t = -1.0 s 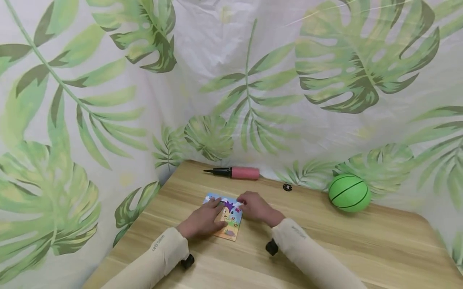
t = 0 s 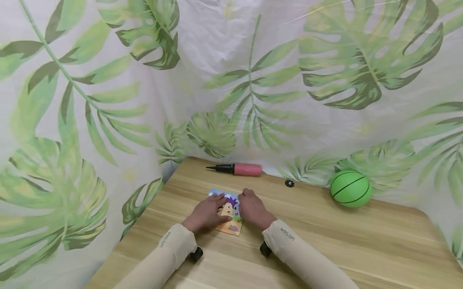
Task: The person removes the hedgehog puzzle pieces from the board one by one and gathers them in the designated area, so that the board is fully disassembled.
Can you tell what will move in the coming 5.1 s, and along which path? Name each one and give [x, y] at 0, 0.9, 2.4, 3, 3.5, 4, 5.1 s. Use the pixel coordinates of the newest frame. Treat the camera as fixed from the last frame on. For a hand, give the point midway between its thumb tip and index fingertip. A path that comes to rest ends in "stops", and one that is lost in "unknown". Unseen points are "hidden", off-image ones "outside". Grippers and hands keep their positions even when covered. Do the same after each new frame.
blue corner puzzle piece with pink butterfly: hidden [240, 202] [315, 214] stops
puzzle piece with purple spikes and green leaves: [228, 198] [228, 198] [228, 198] [228, 198] [228, 198] [226, 197] [288, 202]
right hand: [232, 201] [232, 201] [304, 207] [267, 191] [220, 197] [220, 192] [276, 195]

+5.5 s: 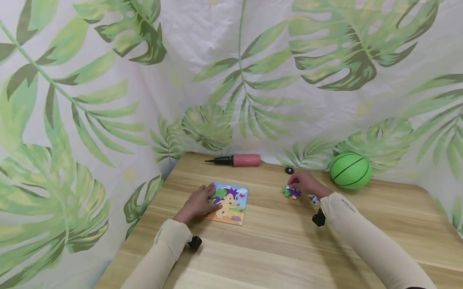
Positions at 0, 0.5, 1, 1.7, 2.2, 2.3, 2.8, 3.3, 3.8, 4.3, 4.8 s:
blue corner puzzle piece with green treetop: [218, 189] [218, 189] [218, 189] [218, 189] [215, 189] [215, 189] [247, 182] [271, 188] stops
right hand: [280, 185] [279, 180] [231, 182] [213, 186] [209, 187] [209, 188] [241, 179] [265, 182] [242, 186] [229, 202] [227, 199]

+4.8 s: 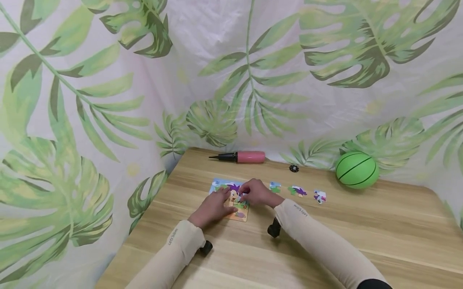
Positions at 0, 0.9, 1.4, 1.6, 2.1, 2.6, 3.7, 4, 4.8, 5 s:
puzzle piece with hedgehog cheek and flower: [241, 200] [319, 212] stops
beige puzzle piece with hedgehog face: [232, 197] [232, 197] [232, 197] [232, 197] [232, 197] [229, 200] [275, 195] [294, 207] stops
left hand: [226, 199] [226, 199] [226, 198] [226, 196] [214, 194] [214, 195] [213, 195] [214, 195] [208, 190] [207, 191]
right hand: [231, 196] [308, 207] [312, 204] [302, 195] [235, 192] [222, 196] [268, 185] [286, 197] [249, 180] [226, 186]

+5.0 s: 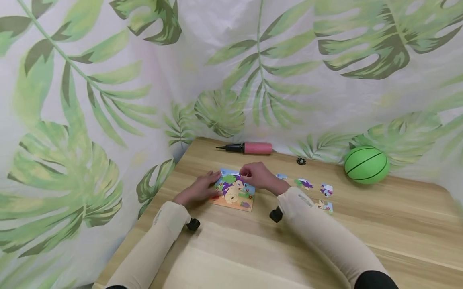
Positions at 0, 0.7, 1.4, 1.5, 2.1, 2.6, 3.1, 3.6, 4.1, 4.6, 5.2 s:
edge puzzle piece with purple spikes and tree trunk: [221, 187] [221, 187] [250, 180] [266, 181] [280, 194] stops
orange corner puzzle piece with gray rock: [245, 205] [245, 205] [245, 205] [245, 205] [245, 205] [245, 205] [245, 205] [244, 201] [265, 189] [318, 214] [336, 233]
left hand: [213, 182] [213, 183] [213, 183] [214, 184] [213, 183] [223, 181] [225, 187] stops
right hand: [232, 177] [218, 185] [244, 175] [260, 177] [274, 182] [250, 181] [233, 192] [231, 192] [254, 184] [307, 204] [323, 221]

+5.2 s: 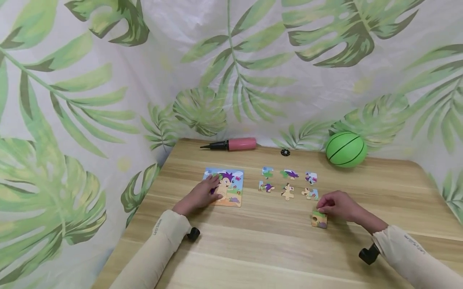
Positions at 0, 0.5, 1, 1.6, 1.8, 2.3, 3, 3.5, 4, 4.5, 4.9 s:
beige puzzle piece with hedgehog belly: [223, 200] [223, 200] [223, 200] [223, 200] [223, 200] [217, 196] [253, 185] [287, 207] [286, 212] stops
left hand: [213, 186] [213, 185] [203, 179] [201, 184] stops
right hand: [309, 209] [302, 203] [244, 182] [214, 192] [213, 193] [211, 193] [245, 180] [278, 200] [276, 181] [224, 174] [200, 188]

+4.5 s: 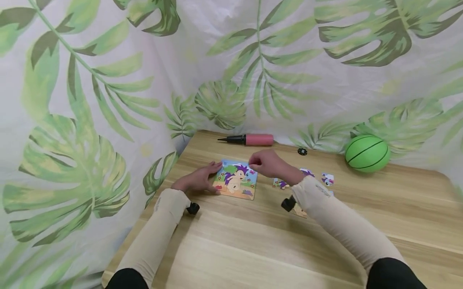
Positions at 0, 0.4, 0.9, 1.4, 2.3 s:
orange corner puzzle piece with red mushroom: [219, 188] [219, 188] [220, 184] [221, 185] [280, 197]
right hand: [241, 167] [215, 180] [213, 186] [212, 185] [272, 193]

